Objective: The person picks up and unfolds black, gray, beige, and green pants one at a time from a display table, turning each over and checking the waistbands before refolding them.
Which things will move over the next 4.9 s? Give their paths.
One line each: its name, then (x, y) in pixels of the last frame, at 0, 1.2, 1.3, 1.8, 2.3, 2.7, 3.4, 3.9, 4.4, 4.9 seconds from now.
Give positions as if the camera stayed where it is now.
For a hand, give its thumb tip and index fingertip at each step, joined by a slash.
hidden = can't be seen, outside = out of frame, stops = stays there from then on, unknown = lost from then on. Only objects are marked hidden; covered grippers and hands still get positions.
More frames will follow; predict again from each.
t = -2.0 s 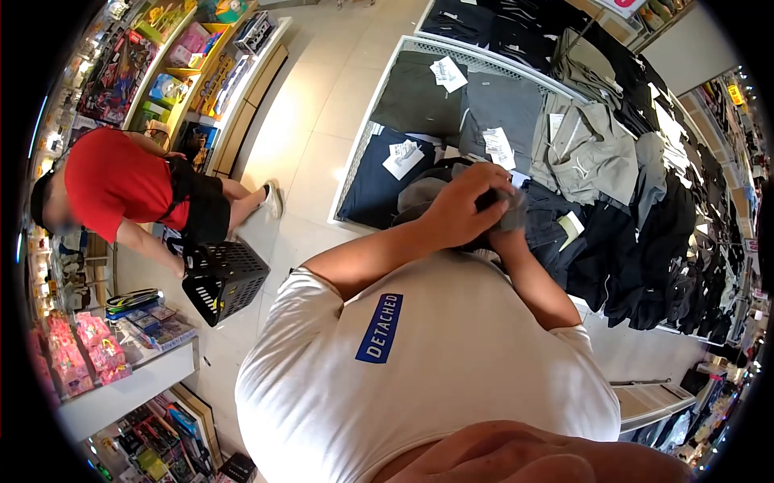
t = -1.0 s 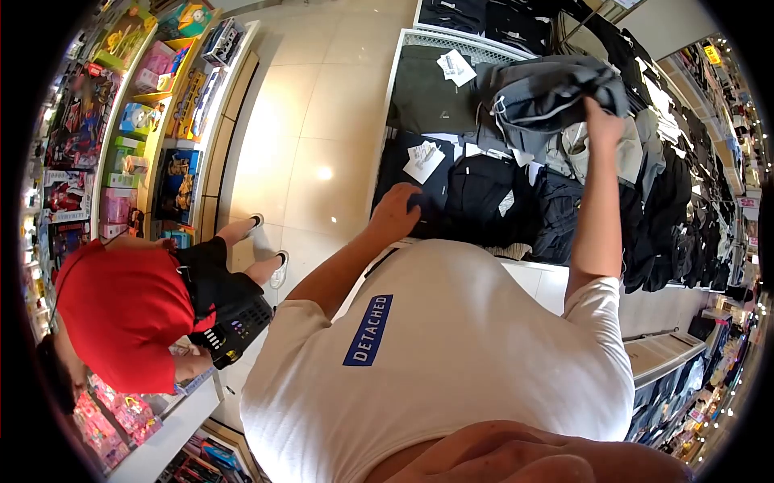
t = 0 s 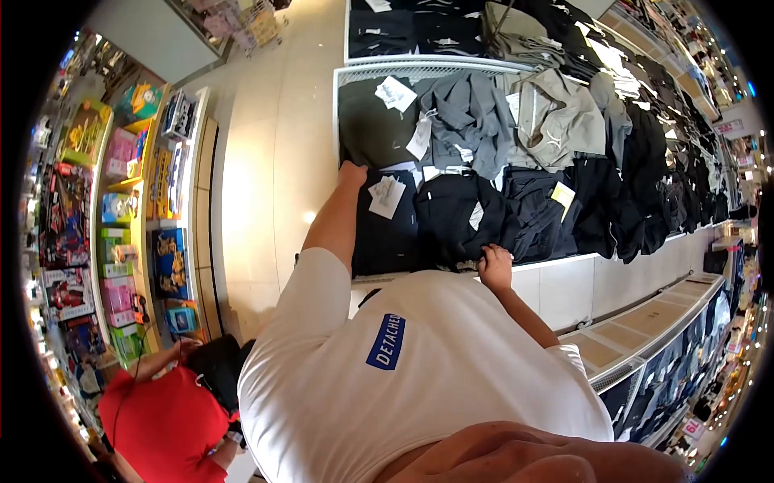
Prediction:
olive green pants: (374, 126) (415, 243) (413, 251) (459, 231) (480, 242) (517, 231) (524, 244) (543, 211) (530, 217) (529, 229)
left hand: (367, 165)/(351, 165) (384, 225)/(400, 234) (396, 225)/(413, 230) (461, 234)/(456, 222) (514, 259)/(525, 240) (559, 291)/(560, 274) (563, 258)/(565, 242) (462, 258)/(445, 236) (412, 250)/(396, 235) (533, 251)/(529, 222)
right hand: (485, 258)/(486, 247) (441, 248)/(426, 236) (436, 265)/(425, 250) (480, 241)/(478, 212) (528, 251)/(521, 218) (578, 178)/(574, 176) (570, 259)/(560, 231) (649, 203)/(643, 185) (625, 198)/(625, 183) (557, 235)/(546, 214)

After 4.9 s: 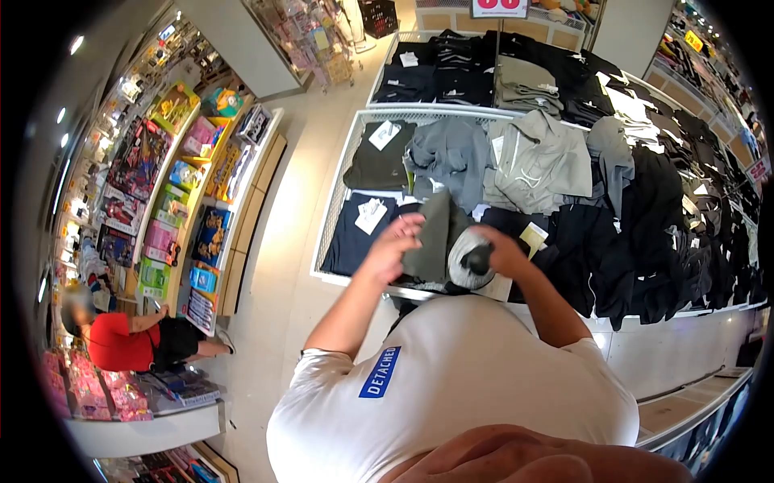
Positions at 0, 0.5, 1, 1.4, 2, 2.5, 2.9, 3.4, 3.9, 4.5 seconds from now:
olive green pants: (443, 239) (454, 243) stops
left hand: (419, 247)/(424, 222) (440, 252)/(438, 235) (433, 256)/(430, 248) (444, 265)/(441, 247) (449, 270)/(449, 255) (453, 273)/(452, 275) (448, 271)/(448, 270) (444, 270)/(446, 274) (441, 269)/(443, 274) (429, 259)/(433, 251)
right hand: (485, 256)/(472, 232) (452, 266)/(450, 264) (454, 268)/(460, 272) (458, 268)/(457, 272) (457, 269)/(465, 274) (459, 270)/(461, 271) (457, 272)/(458, 272) (455, 272)/(456, 272) (458, 272)/(459, 272) (460, 264)/(460, 264)

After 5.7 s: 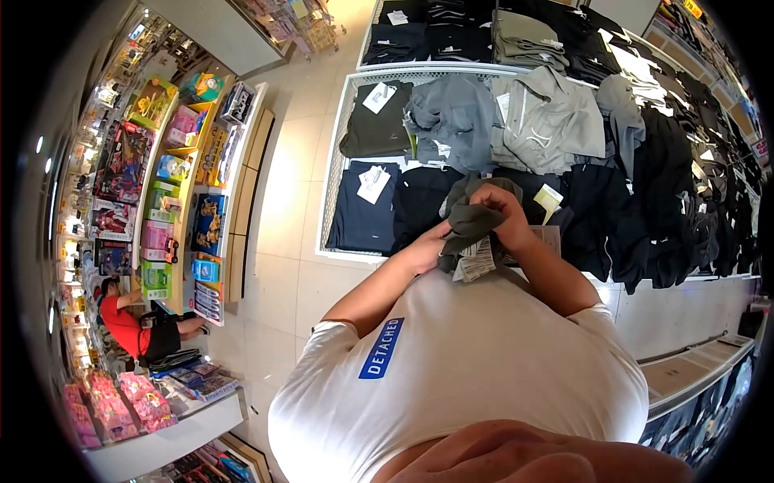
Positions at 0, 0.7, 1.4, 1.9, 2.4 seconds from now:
olive green pants: (474, 225) (439, 191) (425, 199) (412, 201) (398, 192)
left hand: (460, 241)/(470, 216) (402, 224)/(417, 187) (387, 210)/(389, 218) (371, 194)/(372, 200) (381, 216)/(388, 190)
right hand: (472, 221)/(471, 209) (420, 217)/(428, 197) (406, 225)/(409, 213) (404, 225)/(409, 216) (378, 214)/(380, 191)

